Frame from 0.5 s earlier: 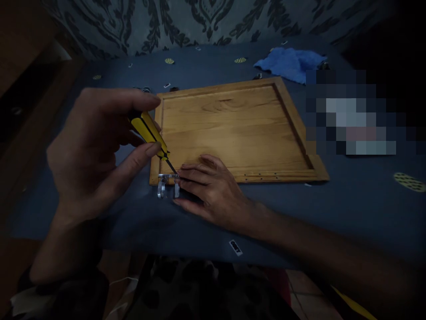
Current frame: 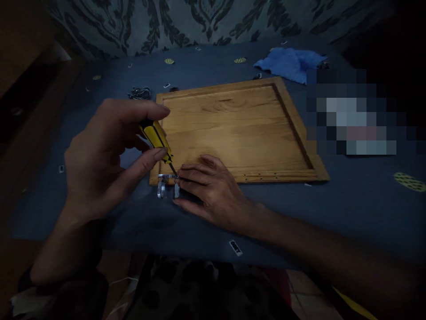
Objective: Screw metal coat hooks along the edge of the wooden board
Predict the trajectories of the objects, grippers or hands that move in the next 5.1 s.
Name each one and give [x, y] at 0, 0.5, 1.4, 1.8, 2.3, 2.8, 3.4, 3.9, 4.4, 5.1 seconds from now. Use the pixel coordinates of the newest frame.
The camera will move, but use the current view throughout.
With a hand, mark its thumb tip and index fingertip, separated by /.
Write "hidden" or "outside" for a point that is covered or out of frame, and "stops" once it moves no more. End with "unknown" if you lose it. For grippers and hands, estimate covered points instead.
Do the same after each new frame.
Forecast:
left hand: [164, 155]/[171, 102] [167, 160]/[181, 112] [163, 150]/[163, 97] [167, 150]/[170, 100] [167, 151]/[160, 106] [167, 158]/[178, 115] [166, 154]/[175, 111] [164, 153]/[171, 101] [168, 155]/[180, 109] [172, 154]/[166, 90]

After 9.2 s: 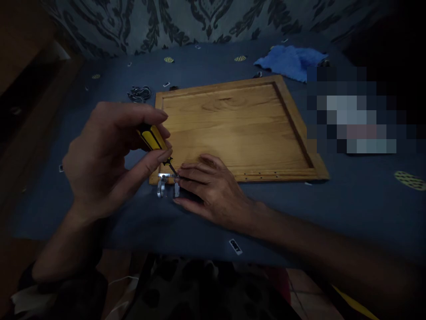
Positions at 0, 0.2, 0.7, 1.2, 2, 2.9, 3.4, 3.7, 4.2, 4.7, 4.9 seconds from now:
left hand: [170, 152]/[173, 115] [172, 152]/[174, 116] [171, 156]/[182, 118] [166, 155]/[183, 121] [166, 150]/[172, 110] [163, 149]/[171, 110] [162, 148]/[170, 112] [162, 149]/[171, 112] [164, 150]/[177, 116] [161, 158]/[189, 127] [167, 154]/[182, 121]

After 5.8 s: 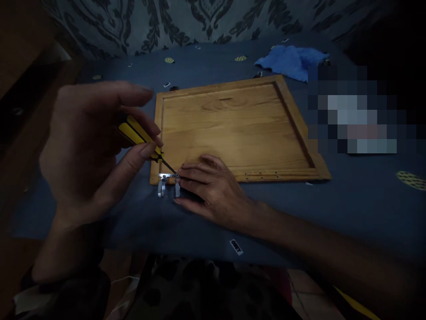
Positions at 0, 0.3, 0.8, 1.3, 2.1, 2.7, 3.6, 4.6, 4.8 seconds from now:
yellow and black screwdriver: [143, 140] [150, 143] [156, 147] [160, 148] stops
left hand: [151, 143]/[156, 95] [160, 147]/[171, 97] [170, 151]/[188, 120] [167, 150]/[189, 119] unknown

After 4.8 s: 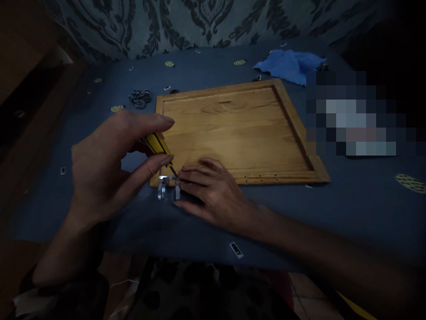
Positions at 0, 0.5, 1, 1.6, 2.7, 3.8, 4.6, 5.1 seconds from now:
yellow and black screwdriver: [160, 149] [159, 150] [153, 145] [158, 148] [160, 150] [156, 148] [153, 151] [156, 151]
left hand: [167, 154]/[181, 121] [162, 156]/[177, 112] [159, 151]/[161, 107] [164, 153]/[171, 114] [168, 158]/[178, 120] [167, 156]/[167, 113] [166, 156]/[181, 115] [172, 159]/[185, 112]

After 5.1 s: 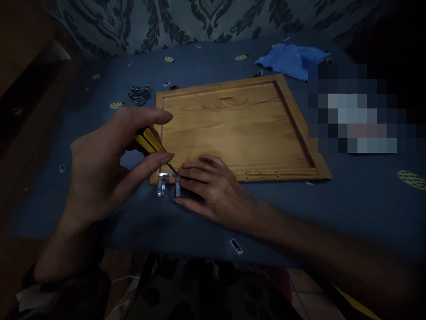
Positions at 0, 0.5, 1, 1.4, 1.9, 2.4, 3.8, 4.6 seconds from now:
yellow and black screwdriver: [155, 147] [159, 145] [162, 147] [158, 146] [159, 145] [124, 128] [161, 188] [161, 188]
left hand: [172, 155]/[186, 105] [170, 155]/[167, 104] [173, 157]/[185, 117] [164, 151]/[169, 113] [158, 151]/[175, 118] [117, 130]/[125, 58] [177, 195]/[177, 172] [175, 195]/[175, 174]
right hand: [175, 198]/[173, 183] [175, 199]/[174, 184] [175, 198]/[173, 183] [175, 199]/[173, 185] [176, 199]/[174, 185] [176, 199]/[174, 184] [176, 195]/[169, 184] [194, 188]/[187, 184]

